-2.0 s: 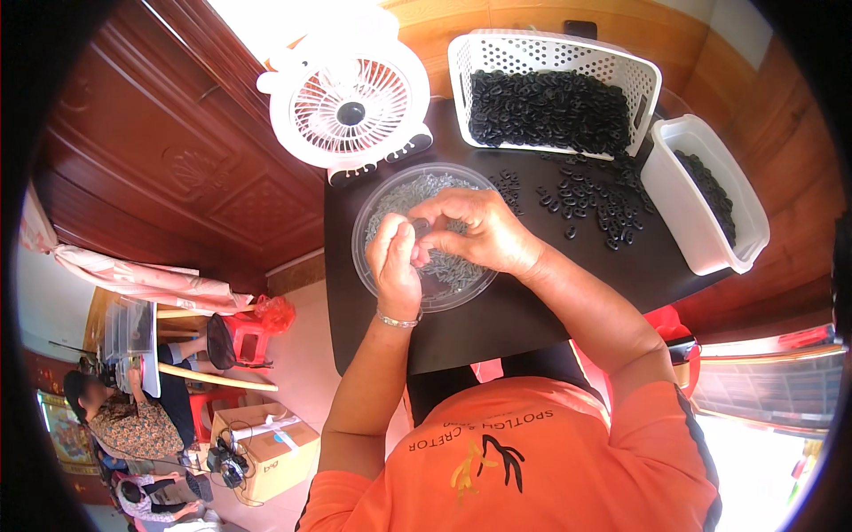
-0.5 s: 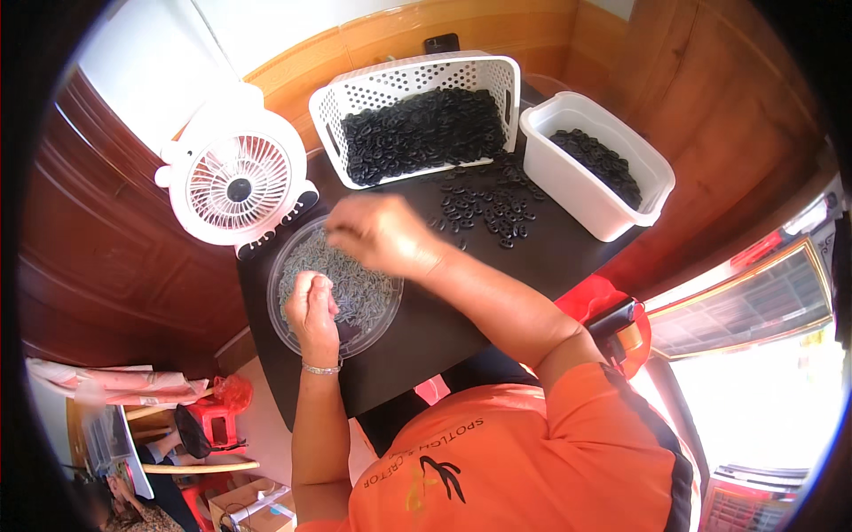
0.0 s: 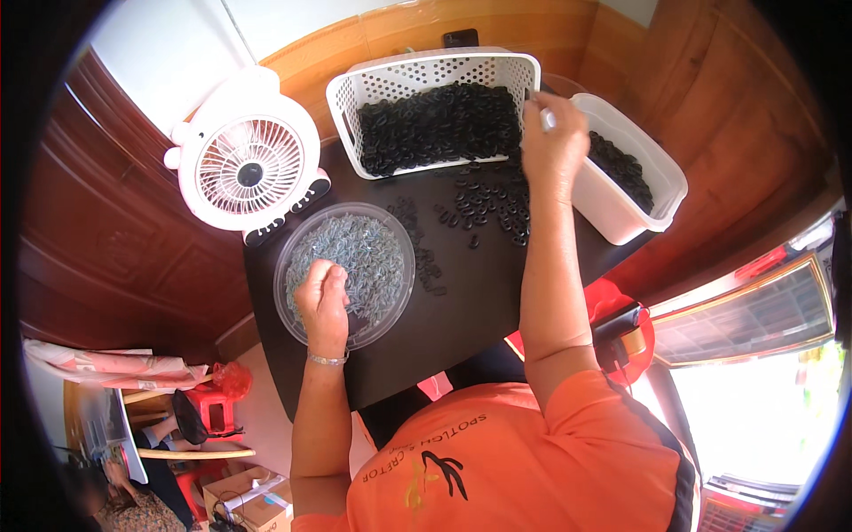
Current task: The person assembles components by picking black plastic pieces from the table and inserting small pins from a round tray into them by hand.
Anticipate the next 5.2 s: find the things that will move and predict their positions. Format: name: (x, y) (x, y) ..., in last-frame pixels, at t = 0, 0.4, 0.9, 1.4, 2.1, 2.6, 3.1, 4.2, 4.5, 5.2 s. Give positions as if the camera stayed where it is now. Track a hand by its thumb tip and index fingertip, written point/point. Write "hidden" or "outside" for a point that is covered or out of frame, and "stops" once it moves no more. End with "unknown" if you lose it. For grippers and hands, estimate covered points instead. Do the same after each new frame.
black oval plastic piece: hidden hidden hidden (362, 235) (311, 262) (314, 264) (331, 260) stops
left hand: (337, 270)/(342, 282) (336, 268)/(342, 278) (337, 266)/(343, 276) (342, 263)/(349, 269) (304, 264)/(313, 267) (307, 263)/(317, 267) (324, 264)/(336, 267) stops
right hand: (530, 107)/(535, 100) (446, 163)/(444, 162) (448, 178)/(447, 177) (360, 235)/(363, 239) (363, 289)/(358, 283) (342, 263)/(350, 263) (331, 246)/(344, 260) (329, 252)/(339, 261) (331, 246)/(341, 257) (332, 243)/(342, 252)

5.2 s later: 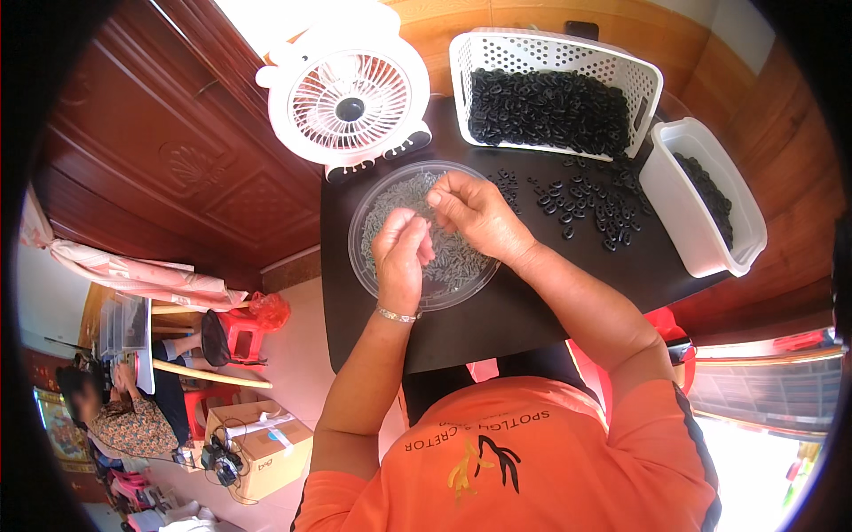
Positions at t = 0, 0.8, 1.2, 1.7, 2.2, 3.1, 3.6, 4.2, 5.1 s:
black oval plastic piece: (423, 218) (425, 218) (413, 219) (416, 219) (443, 234) (408, 221) (422, 221) stops
black plastic ring piece: hidden hidden hidden hidden (454, 189) (433, 218) stops
left hand: (420, 217)/(425, 228) (426, 219)/(434, 230) (407, 222)/(414, 226) (409, 221)/(417, 228) (435, 232)/(448, 238) (401, 221)/(411, 227) (416, 225)/(422, 234) (414, 220)/(420, 229) (417, 217)/(427, 227)
right hand: (430, 197)/(437, 209) (434, 204)/(441, 213) (564, 169)/(557, 167) (558, 178)/(553, 172) (460, 188)/(452, 178) (439, 213)/(434, 205) (440, 209)/(435, 202) (430, 223)/(428, 210) (430, 238)/(424, 218)

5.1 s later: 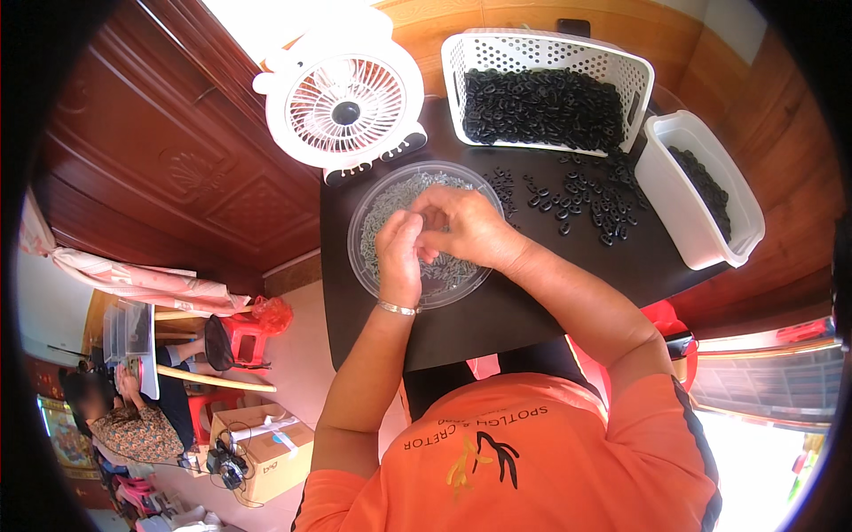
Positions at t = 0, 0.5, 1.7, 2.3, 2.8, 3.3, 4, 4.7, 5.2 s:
black oval plastic piece: (422, 221) (421, 222) (667, 105) hidden hidden hidden hidden hidden hidden
black plastic ring piece: (425, 217) (424, 220) (668, 105) hidden hidden hidden hidden hidden hidden
black oval plastic piece: hidden hidden hidden hidden hidden hidden (429, 220) (420, 214) (392, 213)
right hand: (427, 238)/(420, 218) (421, 237)/(415, 213) (653, 99)/(674, 88) (563, 161)/(562, 155) (563, 159)/(566, 153) (542, 165)/(547, 161) (437, 217)/(435, 216) (430, 223)/(427, 207) (441, 244)/(442, 241)

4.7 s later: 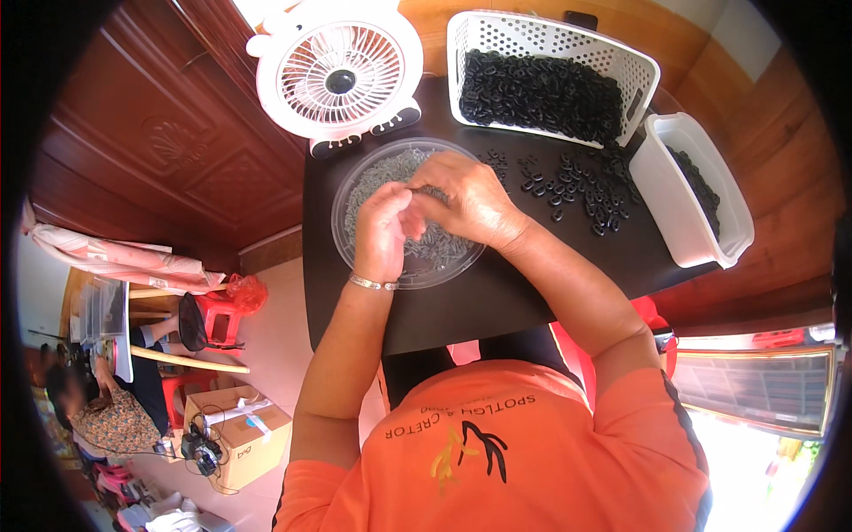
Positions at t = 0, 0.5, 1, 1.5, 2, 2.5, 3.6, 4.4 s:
black oval plastic piece: (411, 190) (381, 188) (396, 187) (411, 189) (405, 190) (406, 190) hidden (409, 195)
left hand: (403, 189)/(414, 196) (370, 185)/(377, 193) (392, 187)/(400, 197) (405, 190)/(411, 201) (397, 189)/(405, 197) (396, 191)/(405, 198) unknown
right hand: (421, 200)/(419, 184) (429, 223)/(430, 221) (423, 178)/(431, 193) (420, 178)/(419, 188) (419, 185)/(427, 189) (416, 189)/(417, 190) (420, 183)/(426, 187) (417, 191)/(424, 192)

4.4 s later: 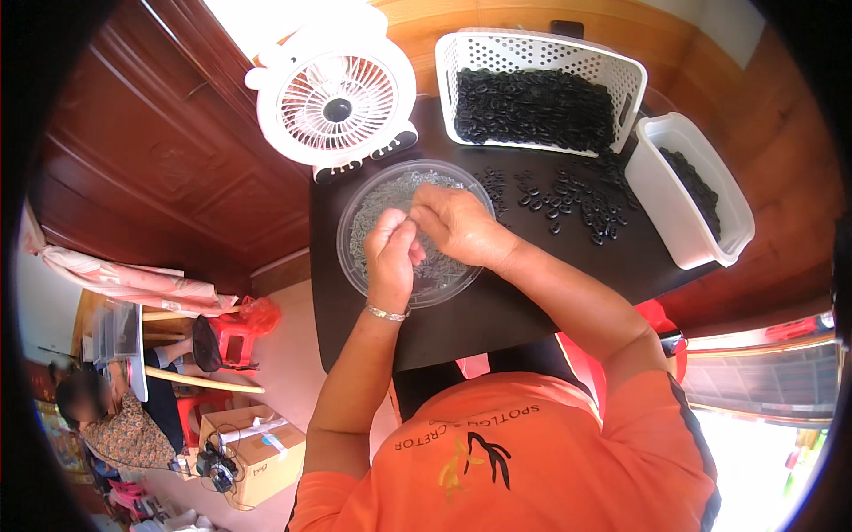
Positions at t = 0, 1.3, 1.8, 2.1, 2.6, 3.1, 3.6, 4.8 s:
black plastic ring piece: hidden (435, 188) (411, 209) (417, 204) (415, 205) (407, 210) stops
right hand: (417, 213)/(423, 214) (443, 195)/(428, 180) (421, 207)/(419, 202) (425, 208)/(424, 198) (425, 208)/(422, 198) (417, 219)/(410, 206) (413, 235)/(408, 208) (417, 229)/(406, 209)

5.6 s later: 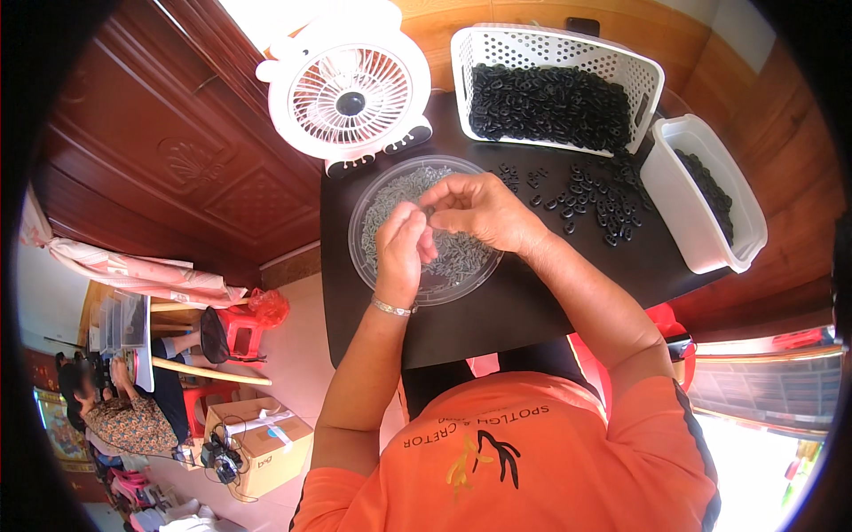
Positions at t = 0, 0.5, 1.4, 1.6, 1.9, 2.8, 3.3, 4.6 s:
black oval plastic piece: (427, 213) (425, 215) (428, 223) (427, 221) (441, 186) hidden hidden hidden
black plastic ring piece: (429, 210) (426, 213) (429, 222) (429, 219) (443, 185) hidden hidden hidden
right hand: (435, 225)/(425, 207) (431, 230)/(422, 203) (431, 237)/(425, 219) (429, 232)/(430, 219) (451, 194)/(453, 178) (538, 180)/(536, 173) (541, 179)/(537, 174) (434, 206)/(436, 200)

